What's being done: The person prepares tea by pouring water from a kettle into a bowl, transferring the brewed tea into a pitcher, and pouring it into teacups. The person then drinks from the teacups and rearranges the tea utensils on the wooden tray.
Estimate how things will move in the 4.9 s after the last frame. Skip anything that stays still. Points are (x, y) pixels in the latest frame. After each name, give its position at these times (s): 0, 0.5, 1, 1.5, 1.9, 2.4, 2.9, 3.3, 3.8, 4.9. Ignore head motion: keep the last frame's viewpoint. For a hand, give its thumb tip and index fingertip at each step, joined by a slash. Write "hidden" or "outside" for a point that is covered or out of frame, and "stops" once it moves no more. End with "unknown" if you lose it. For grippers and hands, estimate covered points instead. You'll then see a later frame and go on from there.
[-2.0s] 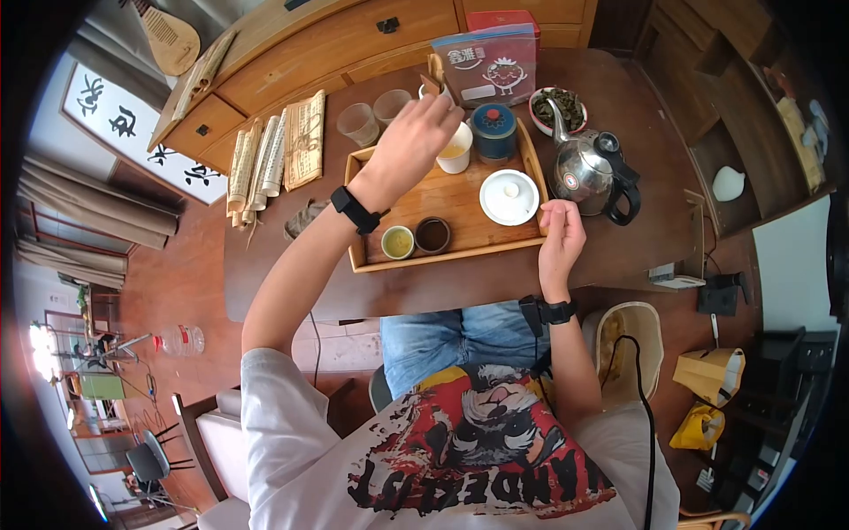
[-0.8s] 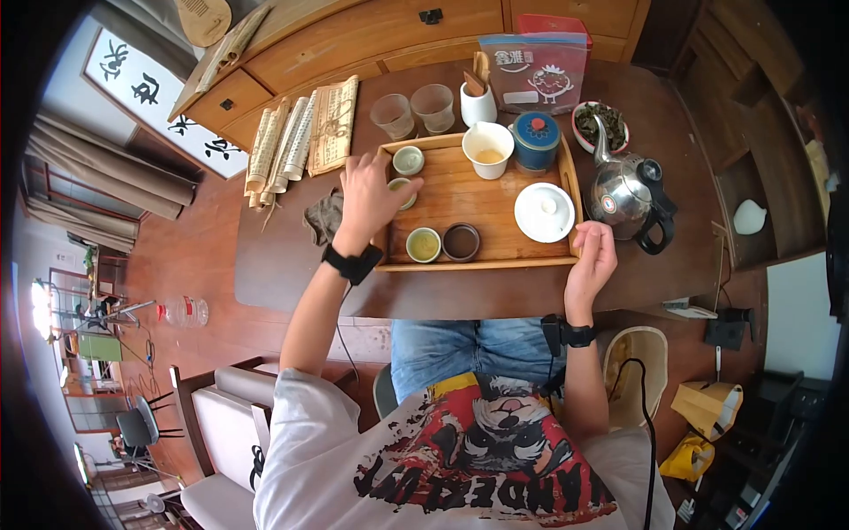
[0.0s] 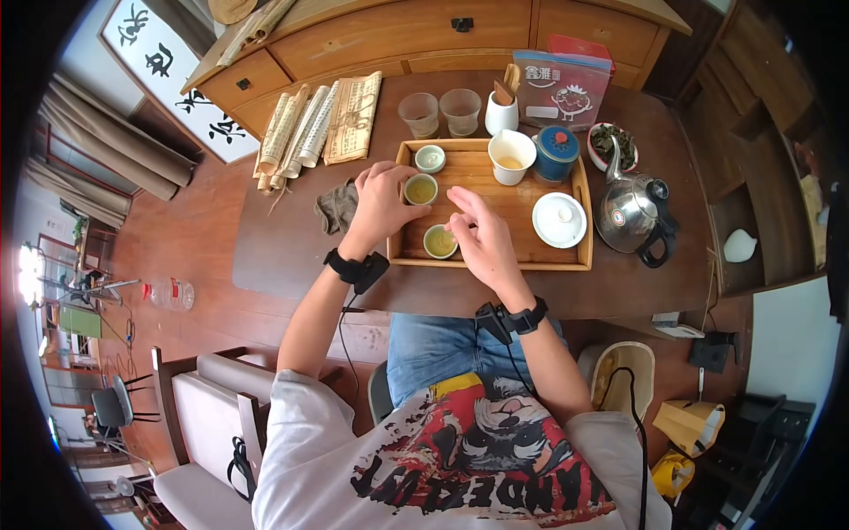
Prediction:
pale green teacup: (421, 189) (452, 182) (490, 147) (513, 135) (492, 144) (464, 156) (422, 191) stops
pale green teacup: (440, 241) (440, 241) (440, 241) (440, 241) (440, 241) (440, 241) (440, 241) (440, 241) (440, 241) (469, 182)
left hand: (426, 210)/(416, 176) (459, 204)/(447, 165) (496, 170)/(487, 133) (493, 146)/(511, 128) (510, 154)/(532, 145) (461, 172)/(464, 139) (423, 208)/(418, 178) (428, 209)/(421, 173) (450, 259)/(440, 224) (478, 199)/(470, 164)
right hand: (453, 218)/(455, 190) (483, 213)/(485, 182) (520, 248)/(521, 218) (536, 259)/(534, 237) (533, 260)/(530, 240) (522, 262)/(514, 247) (504, 253)/(497, 245) (510, 252)/(502, 250) (508, 252)/(501, 251) (501, 216)/(506, 178)

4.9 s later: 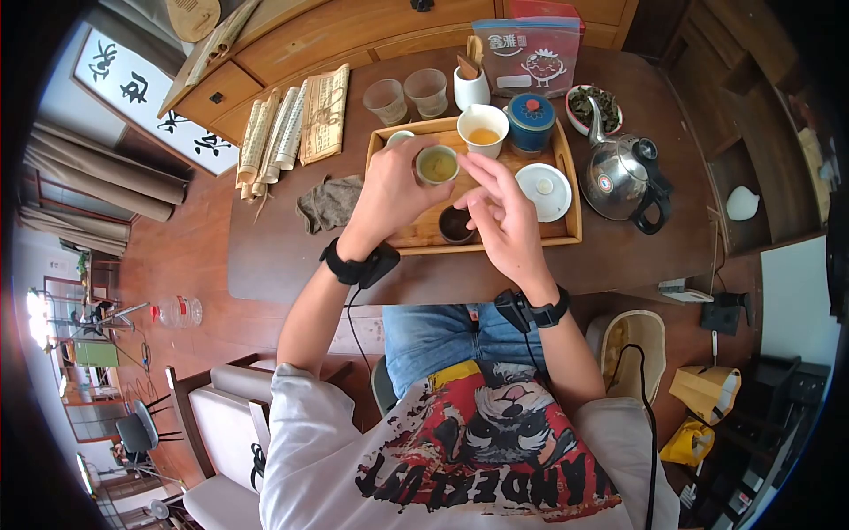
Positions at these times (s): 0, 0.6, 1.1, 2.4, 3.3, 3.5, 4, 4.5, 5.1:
pale green teacup: (436, 164) (461, 120) hidden (390, 223) stops
dark brown teacup: (455, 224) (455, 224) (455, 224) (455, 224) (457, 223) (456, 219) (454, 217) (445, 152) (472, 110)
left hand: (449, 181)/(436, 145) (460, 136)/(462, 103) (481, 117)/(506, 94) (399, 240)/(386, 207) (459, 247)/(455, 203) (461, 241)/(458, 198) (463, 238)/(455, 198) (461, 174)/(446, 137) (464, 124)/(479, 89)
right hand: (472, 196)/(474, 155) (504, 218)/(511, 179) (501, 224)/(501, 194) (490, 227)/(488, 203) (487, 230)/(483, 212) stops

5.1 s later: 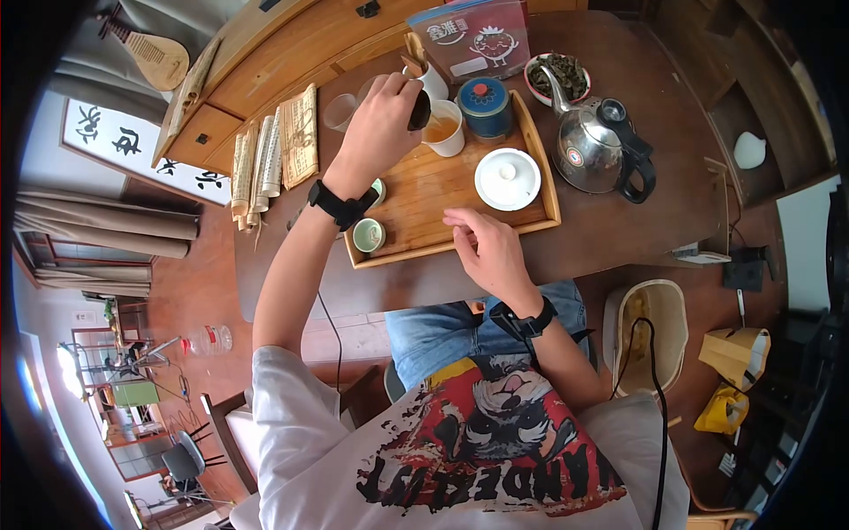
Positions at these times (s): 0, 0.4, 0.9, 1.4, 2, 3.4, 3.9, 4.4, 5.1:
dark brown teacup: (418, 110) (424, 111) (431, 113) (438, 114) (318, 209) (400, 227) stops
wooden tea tray scraper: (413, 65) (413, 65) (413, 65) (413, 65) (413, 65) (413, 65) (413, 66) (377, 74) (392, 168)
left hand: (414, 125)/(420, 86) (419, 106)/(445, 78) (437, 120)/(457, 96) (435, 128)/(435, 93) (333, 215)/(309, 196) (407, 240)/(400, 206) (430, 76)/(397, 54) (407, 80)/(374, 57) (396, 195)/(375, 178)
right hand: (457, 233)/(452, 213) (458, 233)/(452, 213) (458, 232)/(451, 214) (458, 228)/(450, 212) (457, 228)/(449, 212) (456, 229)/(449, 215) (459, 232)/(449, 218) (458, 232)/(450, 214) (413, 187)/(407, 170)

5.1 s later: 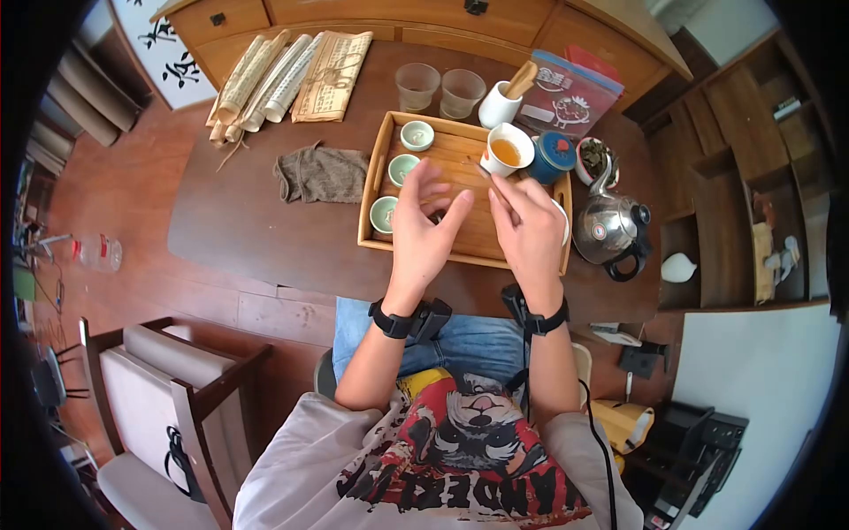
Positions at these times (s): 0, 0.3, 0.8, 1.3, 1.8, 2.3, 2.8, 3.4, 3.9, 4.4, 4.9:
dark brown teacup: (436, 217) (436, 217) (436, 217) (436, 217) (436, 217) (436, 217) (436, 217) (438, 222) (416, 213) (402, 217) (444, 220)
wooden tea tray scraper: (482, 170) (471, 184) (455, 203) (444, 165) (463, 184) (447, 139) (470, 211) (455, 176) (443, 198) (430, 223) (479, 246)
left hand: (467, 195)/(436, 165) (423, 178)/(404, 154) (389, 173)/(379, 154) (382, 180)/(370, 158) (407, 191)/(393, 167) (414, 203)/(403, 177) (427, 207)/(417, 180) (442, 239)/(426, 201) (427, 228)/(404, 187) (418, 231)/(392, 189) (449, 237)/(439, 198)
right hand: (492, 196)/(495, 180) (450, 146)/(456, 150) (480, 212)/(470, 202) (462, 169)/(452, 162) (484, 199)/(475, 190) (460, 147)/(462, 152) (490, 227)/(485, 221) (472, 185)/(470, 182) (465, 209)/(459, 206) (465, 225)/(438, 216) (514, 252)/(489, 244)

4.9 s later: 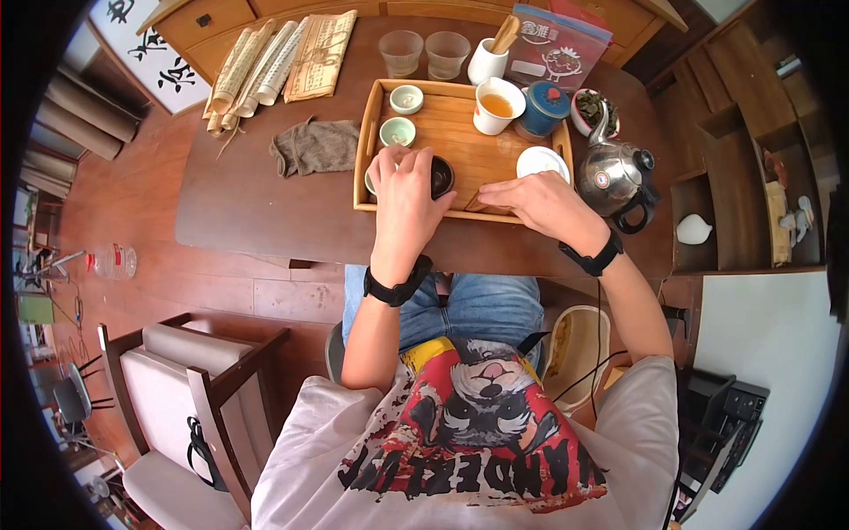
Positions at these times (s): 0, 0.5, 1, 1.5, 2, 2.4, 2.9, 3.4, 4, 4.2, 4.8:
white lidded gaiwan: (543, 167) (543, 167) (543, 167) (552, 181) (504, 143) (461, 122) (459, 131) (459, 131) (450, 130) stops
wooden tea tray scraper: (476, 200) (456, 141) (466, 159) (475, 177) (484, 196) (473, 183) (534, 205) (489, 147) (548, 194) (536, 146) (540, 212)
left hand: (445, 194)/(430, 155) (436, 195)/(422, 159) (509, 176)/(498, 131) (534, 198)/(555, 161) (495, 170)/(516, 119) (458, 152)/(469, 101) (457, 161)/(465, 110) (458, 163)/(455, 106) (514, 178)/(502, 141) (514, 191)/(504, 160) (522, 213)/(521, 186)
right hand: (513, 205)/(487, 198) (474, 146)/(463, 142) (504, 216)/(495, 207) (502, 219)/(503, 215) (507, 217)/(492, 199) (511, 187)/(483, 177) (565, 209)/(537, 205) (518, 162)/(499, 149) (569, 201)/(554, 190) (554, 155)/(543, 146) (560, 218)/(551, 206)

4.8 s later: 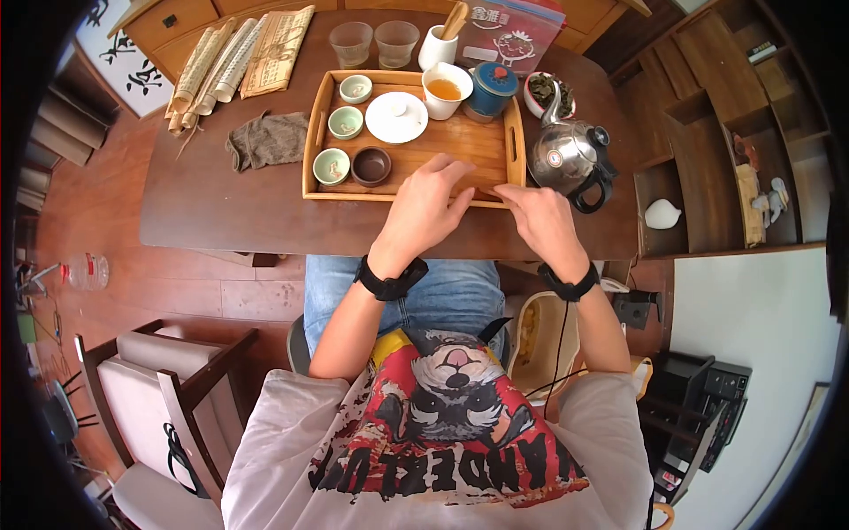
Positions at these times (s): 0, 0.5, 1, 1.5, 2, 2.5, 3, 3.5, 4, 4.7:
wooden tea tray scraper: (491, 193) (481, 156) (441, 170) (487, 184) (494, 188) (560, 77) (567, 62) (570, 72) hidden hidden
left hand: (469, 194)/(468, 167) (491, 166)/(492, 131) (424, 155)/(418, 158) (462, 176)/(456, 179) (473, 181)/(469, 189) (536, 78)/(532, 87) (550, 56)/(546, 53) (550, 66)/(546, 61) (494, 138)/(494, 138) (495, 198)/(498, 189)
right hand: (512, 198)/(502, 186) (486, 170)/(480, 141) (516, 194)/(516, 172) (537, 196)/(532, 182) (549, 195)/(545, 186) stops

